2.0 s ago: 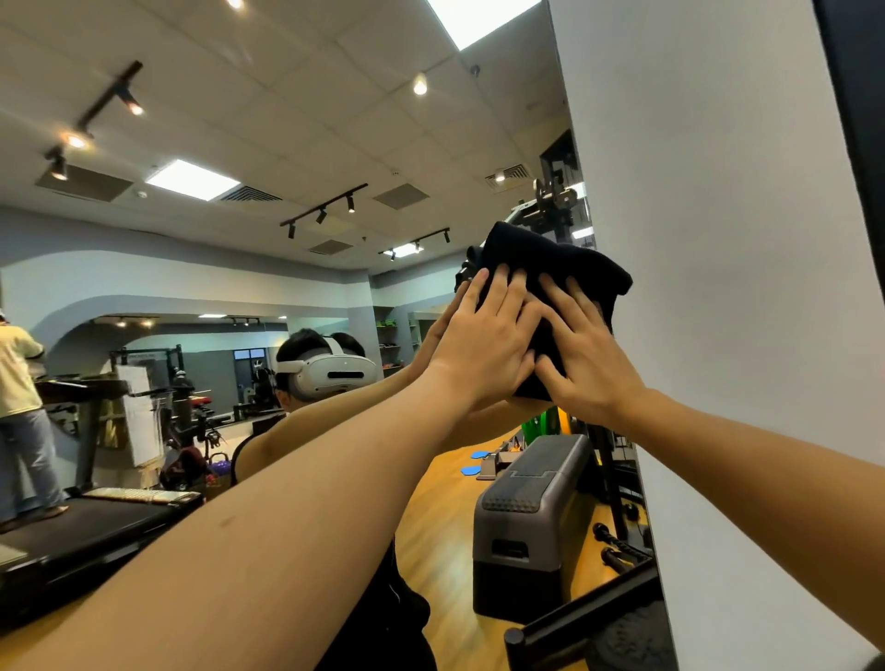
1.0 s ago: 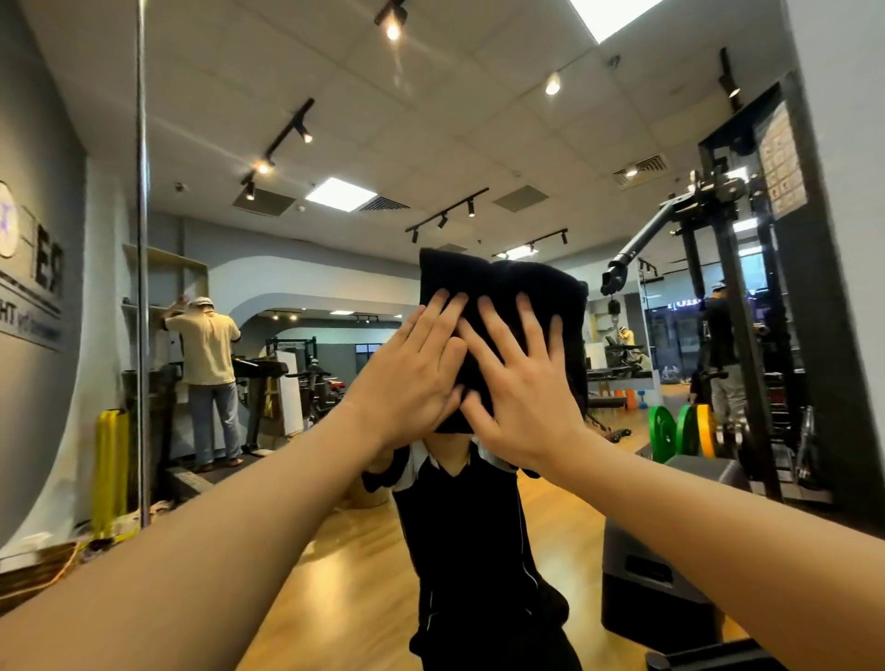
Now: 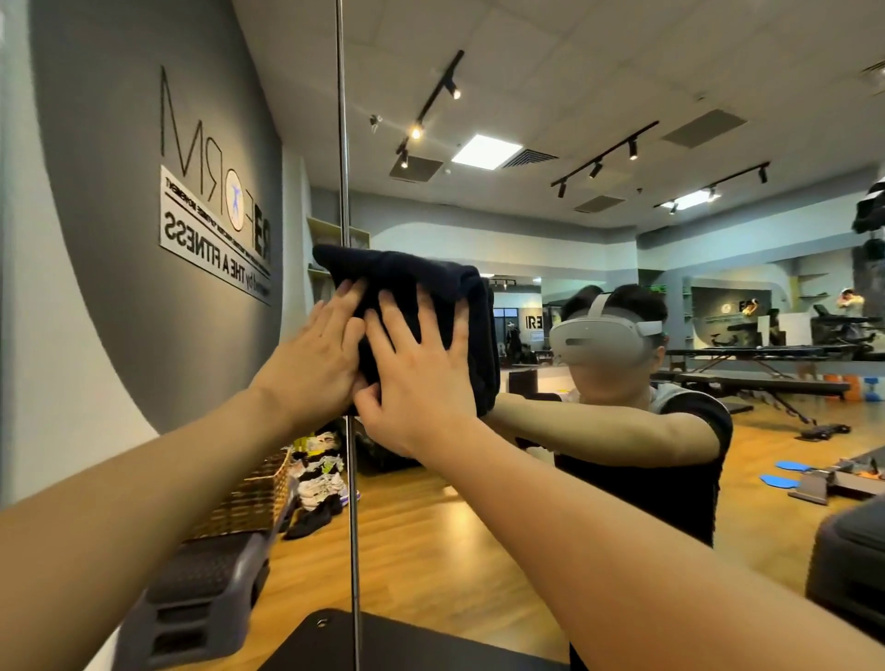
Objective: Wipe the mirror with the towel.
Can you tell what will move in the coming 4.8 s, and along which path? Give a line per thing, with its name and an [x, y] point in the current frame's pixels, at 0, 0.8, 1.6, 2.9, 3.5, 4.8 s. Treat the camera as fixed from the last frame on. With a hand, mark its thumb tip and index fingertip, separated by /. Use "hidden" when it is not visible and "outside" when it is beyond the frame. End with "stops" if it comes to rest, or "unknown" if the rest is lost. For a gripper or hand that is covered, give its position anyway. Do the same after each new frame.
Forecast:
dark navy towel: [412, 325] [489, 430] [530, 269] outside outside outside
left hand: [371, 363]/[363, 314] [462, 490]/[446, 429] [485, 334]/[488, 263] outside outside outside
right hand: [365, 379]/[375, 311] [510, 485]/[486, 419] [529, 337]/[506, 266] outside outside outside

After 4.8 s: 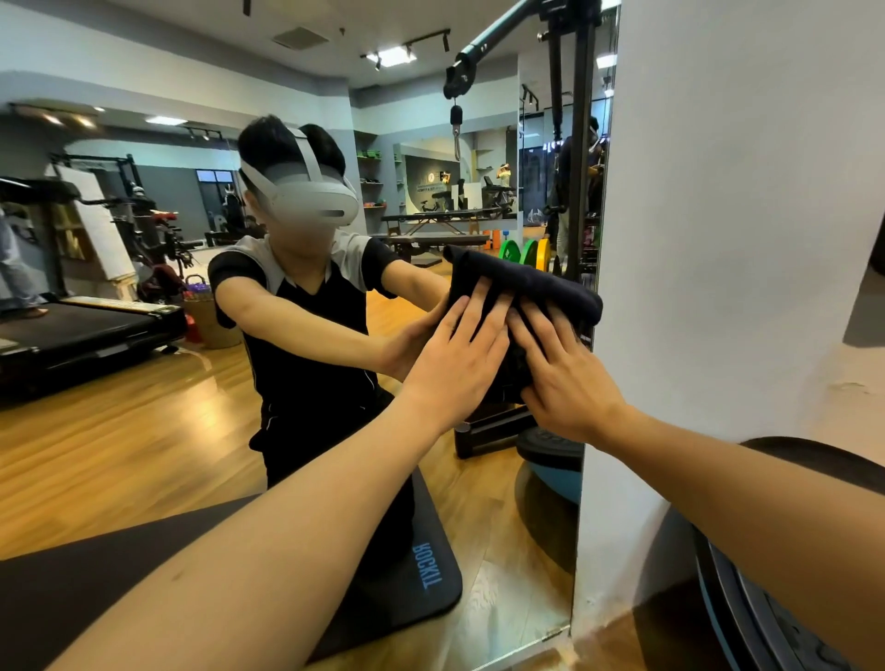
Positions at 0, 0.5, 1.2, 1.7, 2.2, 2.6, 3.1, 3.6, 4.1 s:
dark navy towel: [519, 315] [383, 342] [144, 372] outside outside outside [25, 559] [246, 365] [94, 477]
left hand: [487, 344]/[493, 298] [345, 378]/[355, 330] [56, 425]/[72, 364] outside outside outside outside [198, 447]/[196, 371] [19, 602]/[38, 505]
right hand: [522, 384]/[512, 312] [393, 413]/[376, 338] [150, 458]/[103, 371] outside outside outside [82, 602]/[11, 559] [289, 407]/[234, 352] [142, 546]/[83, 501]

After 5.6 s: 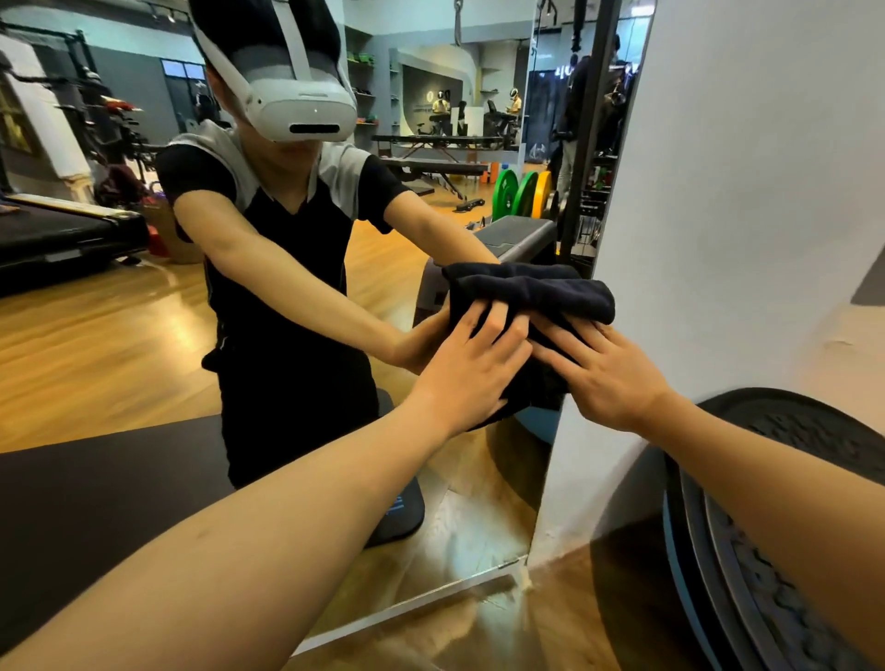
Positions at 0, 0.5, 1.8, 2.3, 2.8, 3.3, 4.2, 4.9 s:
dark navy towel: [527, 329] [550, 358] [461, 443] [316, 468] [81, 518] outside [9, 652] [251, 571]
left hand: [514, 385]/[514, 328] [534, 413]/[540, 361] [424, 480]/[439, 444] [262, 526]/[282, 479] outside outside outside [194, 647]/[216, 597]
right hand: [561, 366]/[532, 329] [568, 407]/[548, 370] [470, 483]/[438, 458] [337, 526]/[288, 496] [77, 572]/[13, 571] outside outside [273, 600]/[242, 586]

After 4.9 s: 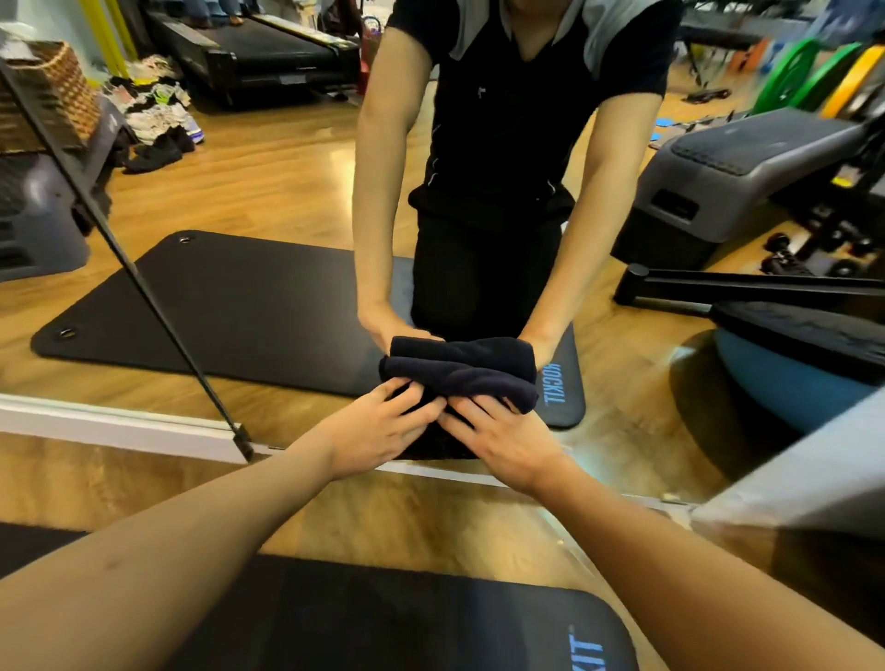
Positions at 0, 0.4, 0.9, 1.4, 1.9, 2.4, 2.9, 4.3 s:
dark navy towel: [456, 396] [626, 421] [778, 444] [764, 468] [720, 493] [698, 491] [586, 473] [287, 436]
left hand: [401, 434]/[423, 403] [571, 450]/[594, 423] [722, 477]/[762, 450] [718, 497]/[755, 472] [666, 512]/[708, 498] [645, 510]/[681, 489] [534, 492]/[560, 470] [238, 459]/[271, 432]
right hand: [473, 428]/[446, 405] [644, 453]/[612, 428] [802, 493]/[759, 445] [778, 516]/[739, 468] [738, 546]/[702, 502] [713, 550]/[679, 504] [589, 522]/[565, 479] [289, 477]/[283, 463]

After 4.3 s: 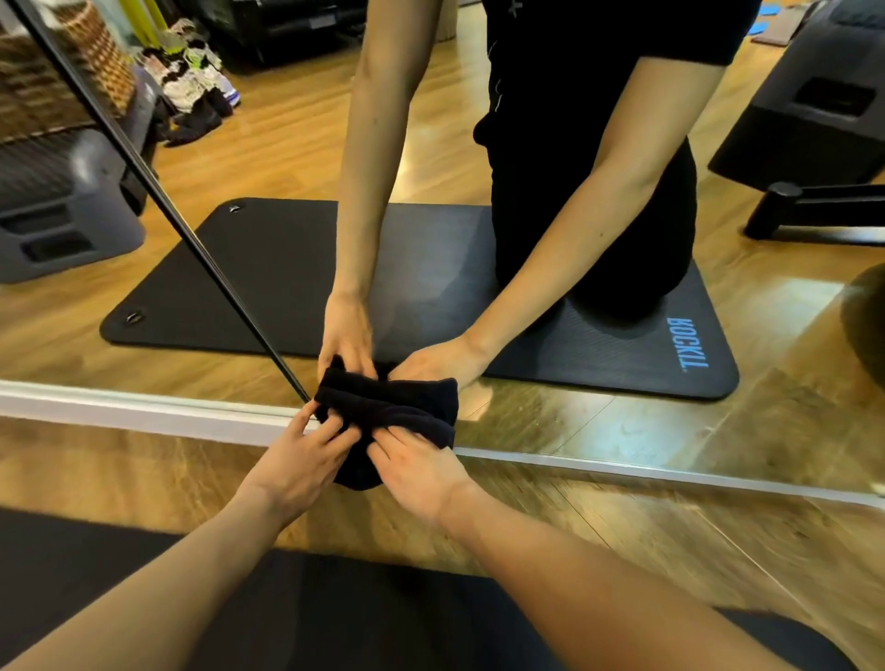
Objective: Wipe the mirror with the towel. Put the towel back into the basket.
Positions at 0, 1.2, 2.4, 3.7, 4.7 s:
dark navy towel: [380, 426] [536, 511] hidden hidden hidden
left hand: [329, 457]/[362, 421] [516, 473]/[511, 449] unknown
right hand: [389, 475]/[379, 458] [594, 470]/[574, 443] unknown

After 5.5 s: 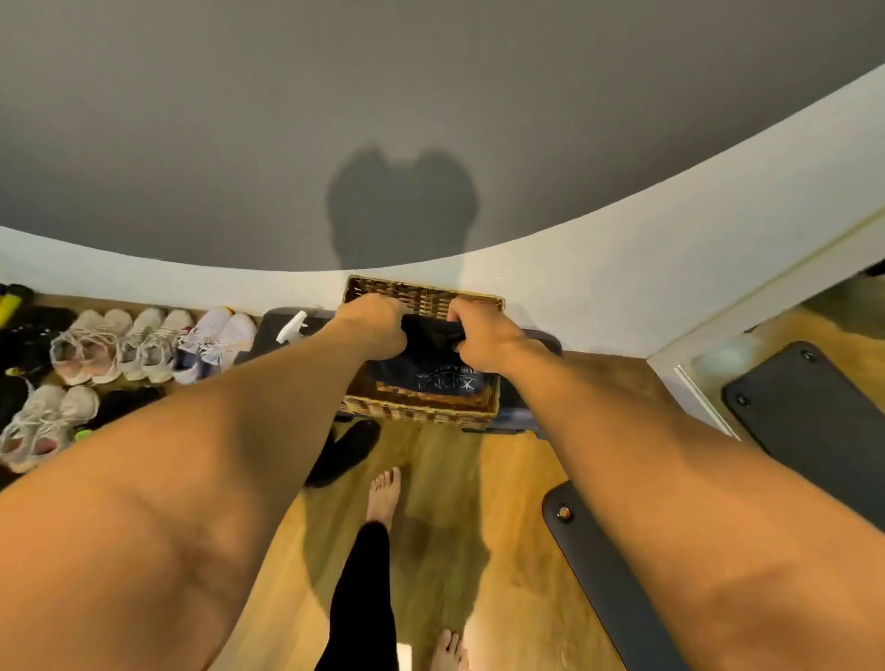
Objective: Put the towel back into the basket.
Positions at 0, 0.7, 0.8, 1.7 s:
dark navy towel: [429, 357] [407, 353] [406, 354] [409, 343]
right hand: [462, 348]/[449, 331] [426, 345]/[418, 335] [426, 343]/[420, 328] [426, 342]/[422, 317]

